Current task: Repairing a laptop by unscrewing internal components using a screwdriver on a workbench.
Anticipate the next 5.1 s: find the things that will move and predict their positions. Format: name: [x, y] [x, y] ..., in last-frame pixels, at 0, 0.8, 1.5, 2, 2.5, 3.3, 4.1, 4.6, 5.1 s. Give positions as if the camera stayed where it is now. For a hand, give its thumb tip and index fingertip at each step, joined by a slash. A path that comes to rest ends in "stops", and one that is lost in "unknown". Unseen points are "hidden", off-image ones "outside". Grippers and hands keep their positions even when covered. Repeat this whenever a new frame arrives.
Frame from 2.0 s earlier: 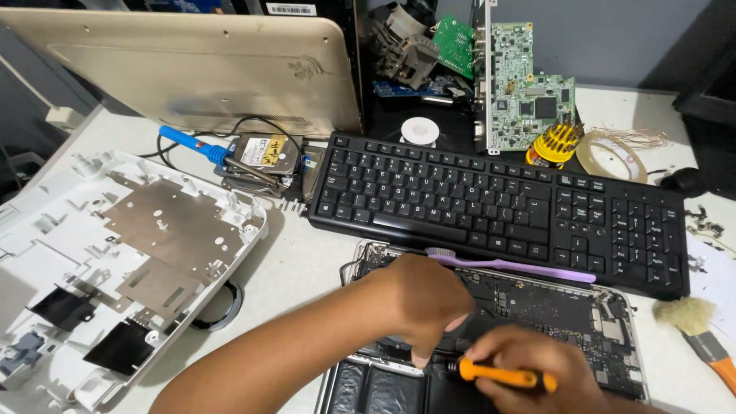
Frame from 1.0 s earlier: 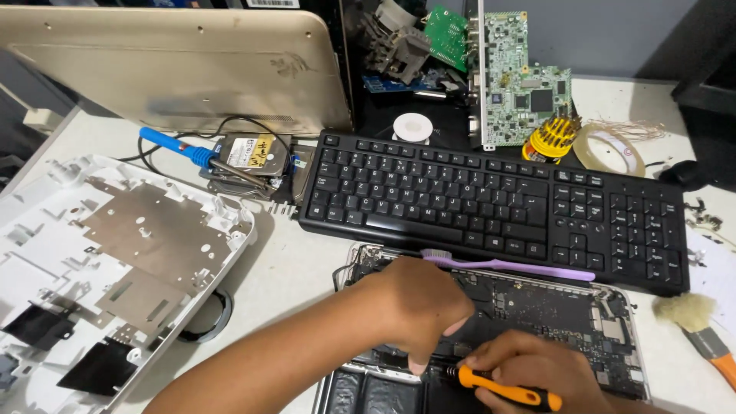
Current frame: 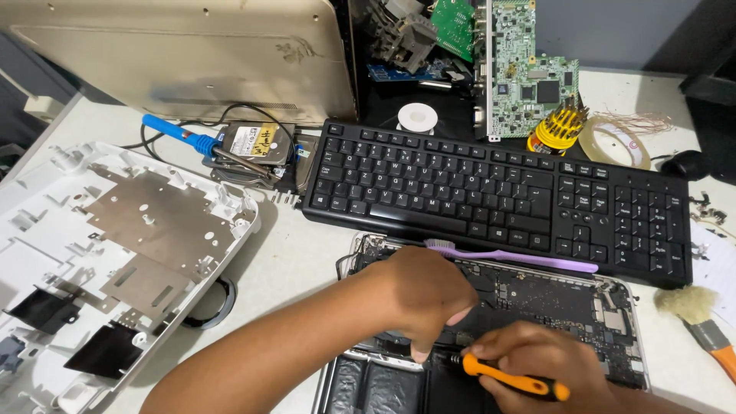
orange and black screwdriver: [507, 377] [502, 375] [505, 385] [515, 376] [511, 381] [500, 380] [507, 357] [498, 359] [506, 356]
right hand: [484, 384]/[502, 368] [479, 380]/[488, 381] [478, 387]/[497, 373] [493, 385]/[511, 359] [487, 384]/[504, 365] [477, 385]/[490, 369] [488, 370]/[502, 343] [481, 374]/[491, 346] [489, 372]/[503, 343]

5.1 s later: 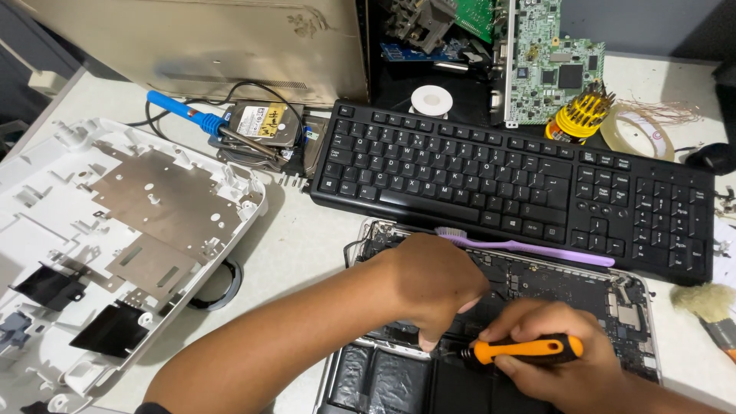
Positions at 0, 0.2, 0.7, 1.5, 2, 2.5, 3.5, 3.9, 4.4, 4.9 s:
orange and black screwdriver: [520, 350] [512, 351] [515, 352] [539, 317] [549, 352] [544, 326] [533, 317] [536, 310] [536, 306] [539, 304]
left hand: [420, 348]/[446, 314] [422, 350]/[445, 315] [421, 349]/[442, 316] [478, 374]/[447, 318] [495, 384]/[457, 319] stops
right hand: [501, 365]/[517, 336] [491, 368]/[505, 337] [493, 366]/[511, 337] [521, 320]/[527, 286] [528, 360]/[546, 334] [520, 330]/[541, 302] [509, 320]/[526, 291] [511, 314]/[529, 286] [514, 305]/[533, 279] [518, 301]/[536, 279]

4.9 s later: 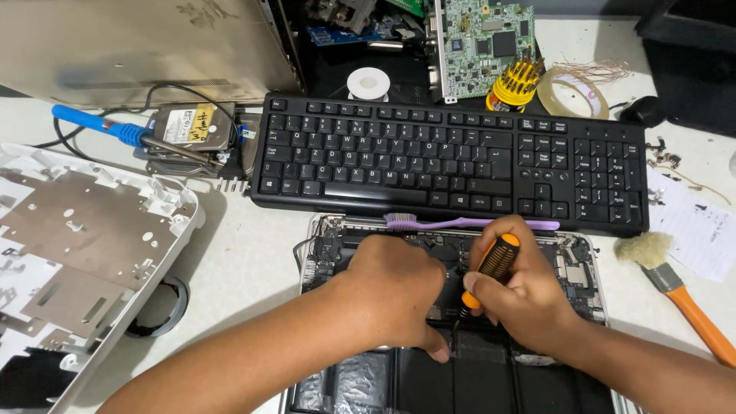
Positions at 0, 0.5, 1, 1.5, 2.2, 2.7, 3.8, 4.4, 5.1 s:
orange and black screwdriver: [488, 276] [480, 290] [478, 291] [484, 294] [531, 230] [525, 236] [577, 298] [600, 321] [616, 339]
left hand: [451, 362]/[413, 300] [451, 363]/[408, 306] [453, 361]/[407, 308] [453, 363]/[410, 306] [411, 335]/[418, 352] [438, 339]/[455, 362] [478, 392]/[501, 367] [494, 388]/[506, 368] [492, 392]/[541, 367]
right hand: [468, 276]/[483, 251] [460, 295]/[471, 271] [457, 298]/[467, 275] [464, 300]/[474, 270] [525, 218]/[542, 199] [518, 223]/[537, 203] [553, 295]/[575, 249] [576, 320]/[601, 282] [579, 342]/[605, 315]

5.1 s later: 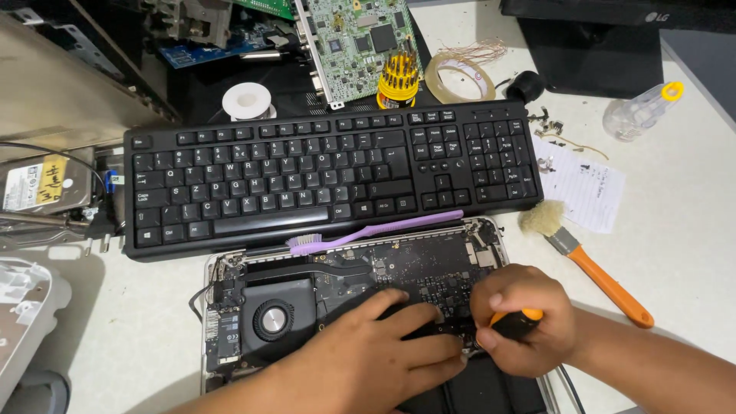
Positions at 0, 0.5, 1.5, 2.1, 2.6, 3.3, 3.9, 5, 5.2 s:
orange and black screwdriver: [511, 325] [507, 343] [503, 325] [500, 360] [501, 363] [508, 353] [512, 353] [497, 373] [497, 365]
left hand: [419, 400]/[459, 363] outside/[464, 364] [435, 380]/[435, 373] outside/[443, 361] outside/[449, 363] outside/[456, 371] outside/[443, 374] outside/[438, 375] outside/[439, 374]
right hand: [483, 333]/[495, 305] [485, 347]/[503, 333] [479, 325]/[496, 304] [480, 361]/[494, 348] [478, 365]/[503, 357] [481, 355]/[503, 340] [489, 359]/[514, 340] [479, 381]/[513, 365] [477, 367]/[499, 357]

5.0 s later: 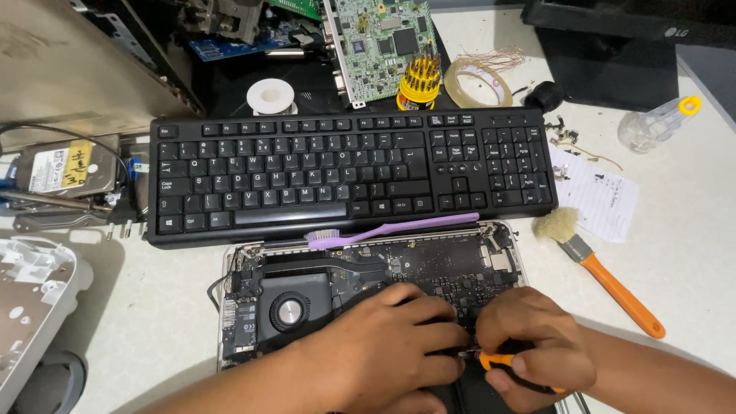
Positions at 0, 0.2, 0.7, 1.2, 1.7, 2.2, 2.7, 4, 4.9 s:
orange and black screwdriver: [516, 367] [516, 359] [519, 350] [512, 353] [526, 339] [521, 354] [524, 358] [567, 318] [560, 343]
left hand: [450, 411]/[453, 370] [447, 412]/[453, 369] [447, 408]/[449, 371] [450, 408]/[448, 367] [449, 410]/[446, 371] [449, 409]/[444, 372] [449, 409]/[447, 372] outside/[472, 364] [451, 406]/[447, 370]
right hand: [498, 375]/[532, 360] [495, 361]/[520, 351] [505, 357]/[525, 337] [487, 357]/[503, 342] [504, 345]/[521, 318] [499, 353]/[517, 339] [503, 363]/[527, 343] [548, 309]/[553, 311] [556, 346]/[555, 336]

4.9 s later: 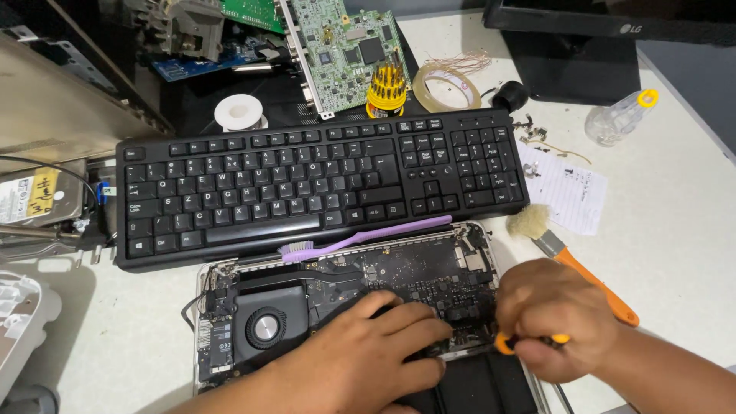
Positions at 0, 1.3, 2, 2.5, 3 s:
orange and black screwdriver: [527, 342] [531, 303] [521, 312] [510, 318] [507, 309]
left hand: [429, 412]/[424, 375] [432, 411]/[436, 365] outside/[453, 353] outside/[464, 350] outside/[456, 351]
right hand: [522, 345]/[523, 335] [511, 292]/[514, 300] [510, 301]/[515, 313] [494, 311]/[507, 318] [493, 293]/[512, 305]

